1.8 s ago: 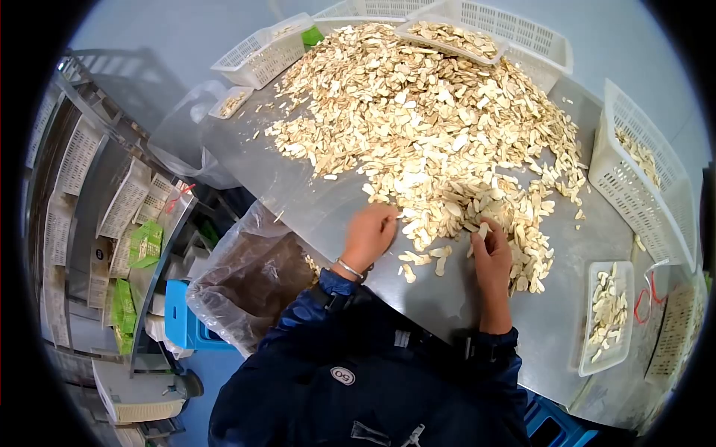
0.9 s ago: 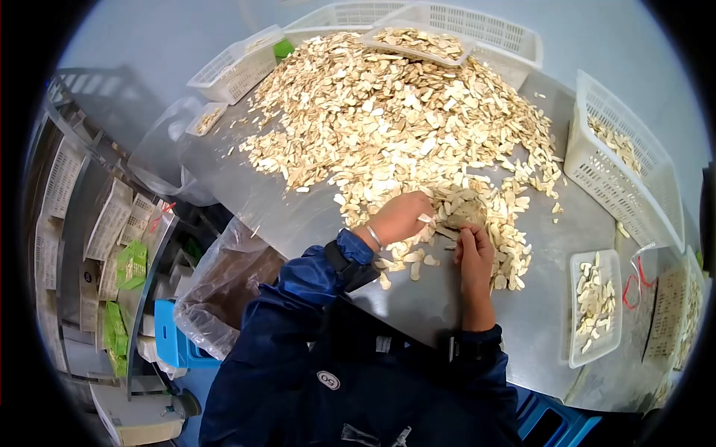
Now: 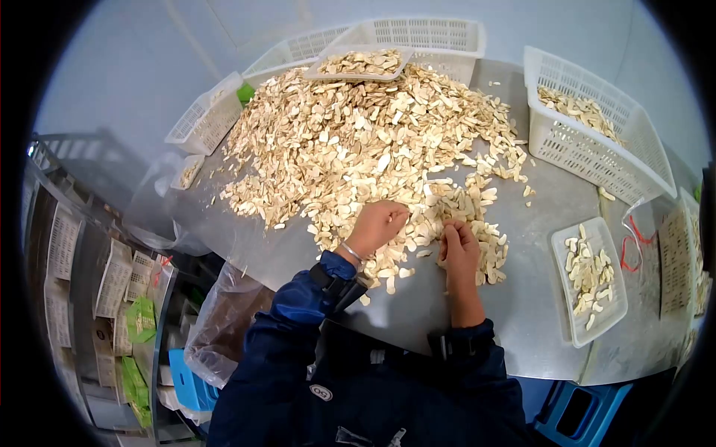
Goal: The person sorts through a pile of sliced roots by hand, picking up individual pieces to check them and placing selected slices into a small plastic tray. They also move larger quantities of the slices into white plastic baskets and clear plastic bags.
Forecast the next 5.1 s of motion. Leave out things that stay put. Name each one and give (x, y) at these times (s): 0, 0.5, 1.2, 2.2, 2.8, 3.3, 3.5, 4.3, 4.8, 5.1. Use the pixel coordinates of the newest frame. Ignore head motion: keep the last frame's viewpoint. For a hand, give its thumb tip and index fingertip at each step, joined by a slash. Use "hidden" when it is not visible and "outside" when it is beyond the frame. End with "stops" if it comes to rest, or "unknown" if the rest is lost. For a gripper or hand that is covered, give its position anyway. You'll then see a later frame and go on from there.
handful of pale root slices: (445, 235) (417, 236) hidden hidden hidden hidden hidden (428, 252) (420, 255) (408, 257)
few pale root slices: hidden hidden hidden hidden hidden hidden hidden (382, 259) (379, 255) (367, 251)
left hand: (407, 217)/(408, 210) (411, 222)/(415, 227) (416, 209)/(417, 202) (415, 237)/(416, 226) (397, 229)/(400, 231) (396, 256)/(397, 243) (399, 256)/(400, 245) (390, 260)/(392, 253) (388, 258)/(389, 252) (385, 254)/(388, 248)
right hand: (448, 226)/(442, 224) (418, 239)/(418, 235) (447, 227)/(442, 225) (467, 220)/(460, 219) (415, 251)/(418, 243) (413, 258)/(419, 247) (413, 258)/(418, 249) (425, 234)/(420, 231) (417, 242)/(411, 240) (411, 246)/(404, 245)

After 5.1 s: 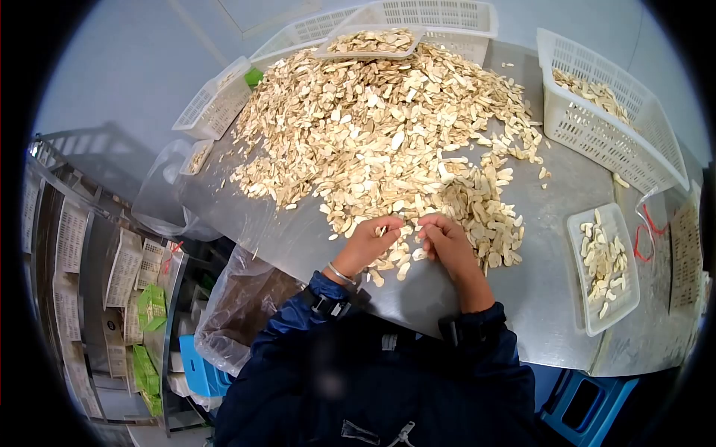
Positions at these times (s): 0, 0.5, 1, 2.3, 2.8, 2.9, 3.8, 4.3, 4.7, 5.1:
left hand: (400, 233)/(403, 227) (396, 232)/(396, 220) (382, 192)/(403, 198) (347, 252)/(352, 247) (328, 274)/(335, 276) (337, 271)/(343, 271) (335, 245)/(334, 235) (352, 233)/(348, 226) (344, 233)/(345, 228) (352, 241)/(354, 235)
right hand: (427, 225)/(419, 224) (425, 227)/(418, 224) (431, 214)/(408, 222) (659, 315)/(662, 300) (553, 272)/(568, 256) (518, 272)/(534, 253) (398, 271)/(400, 255) (380, 249)/(379, 243) (379, 250)/(376, 245) (374, 244)/(367, 242)

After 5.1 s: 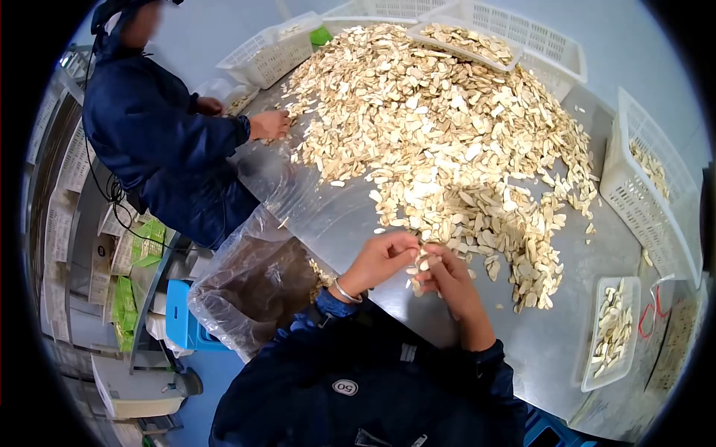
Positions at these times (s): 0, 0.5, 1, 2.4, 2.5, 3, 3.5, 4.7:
handful of pale root slices: (423, 261) (445, 270) (441, 273) (438, 276) (441, 273) (450, 274) stops
left hand: (409, 246)/(412, 240) (364, 205)/(367, 201) (364, 212)/(365, 202) (400, 209)/(394, 211) (403, 211)/(399, 214) (403, 187)/(404, 187) (404, 192)/(401, 189) (426, 192)/(434, 188)
right hand: (433, 257)/(424, 251) (442, 254)/(434, 250) (439, 255)/(431, 251) (436, 257)/(428, 255) (440, 254)/(431, 251) (449, 253)/(443, 246) (447, 255)/(445, 246) (455, 250)/(449, 244)

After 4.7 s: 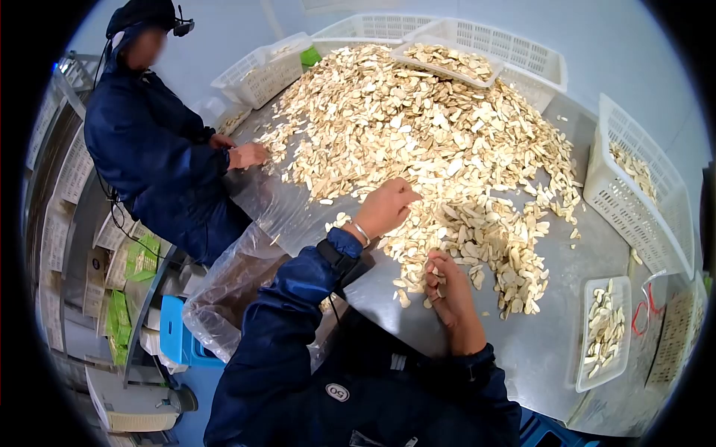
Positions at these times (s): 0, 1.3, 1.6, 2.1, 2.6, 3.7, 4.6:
left hand: (409, 207)/(416, 203) (429, 190)/(423, 188) (429, 190)/(424, 190) (447, 99)/(432, 93) (370, 184)/(371, 176) (323, 224)/(323, 220) (321, 229)/(319, 238)

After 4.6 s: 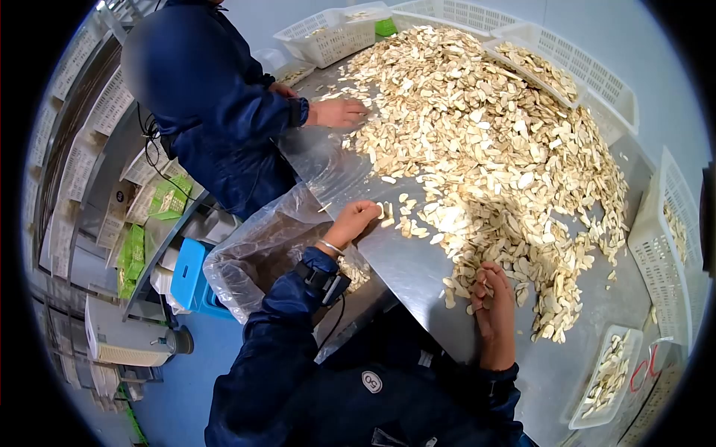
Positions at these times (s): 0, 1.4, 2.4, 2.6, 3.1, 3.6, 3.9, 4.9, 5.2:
left hand: (381, 208)/(376, 218) (406, 217)/(397, 211) (506, 96)/(493, 102) (505, 68)/(496, 78) (469, 199)/(474, 194) (488, 158)/(487, 155) (436, 191)/(441, 188) (410, 209)/(416, 198) (413, 208)/(417, 200)
right hand: (490, 271)/(485, 265) (487, 272)/(483, 266) (489, 274)/(485, 267) (492, 274)/(488, 267) (495, 268)/(482, 263) (505, 269)/(496, 265) (500, 268)/(489, 264) stops

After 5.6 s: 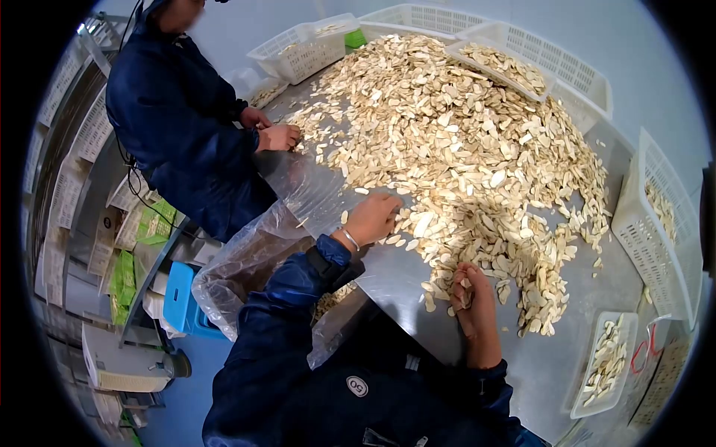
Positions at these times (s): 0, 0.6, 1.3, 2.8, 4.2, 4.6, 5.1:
handful of pale root slices: (464, 291) (464, 291) (462, 292) (458, 277) (463, 282) (466, 291) (460, 295)
long pale root slice: hidden hidden hidden hidden hidden (414, 240) (435, 249)
left hand: (391, 214)/(398, 206) (392, 216)/(399, 206) (417, 218)/(423, 210) (451, 268)/(446, 252) (456, 270)/(455, 271) (412, 232)/(415, 228) (431, 251)/(431, 240)
right hand: (470, 269)/(461, 266) (469, 269)/(460, 266) (472, 270)/(460, 267) (457, 276)/(460, 267) (475, 268)/(461, 264) (474, 270)/(464, 269) (464, 273)/(457, 270)

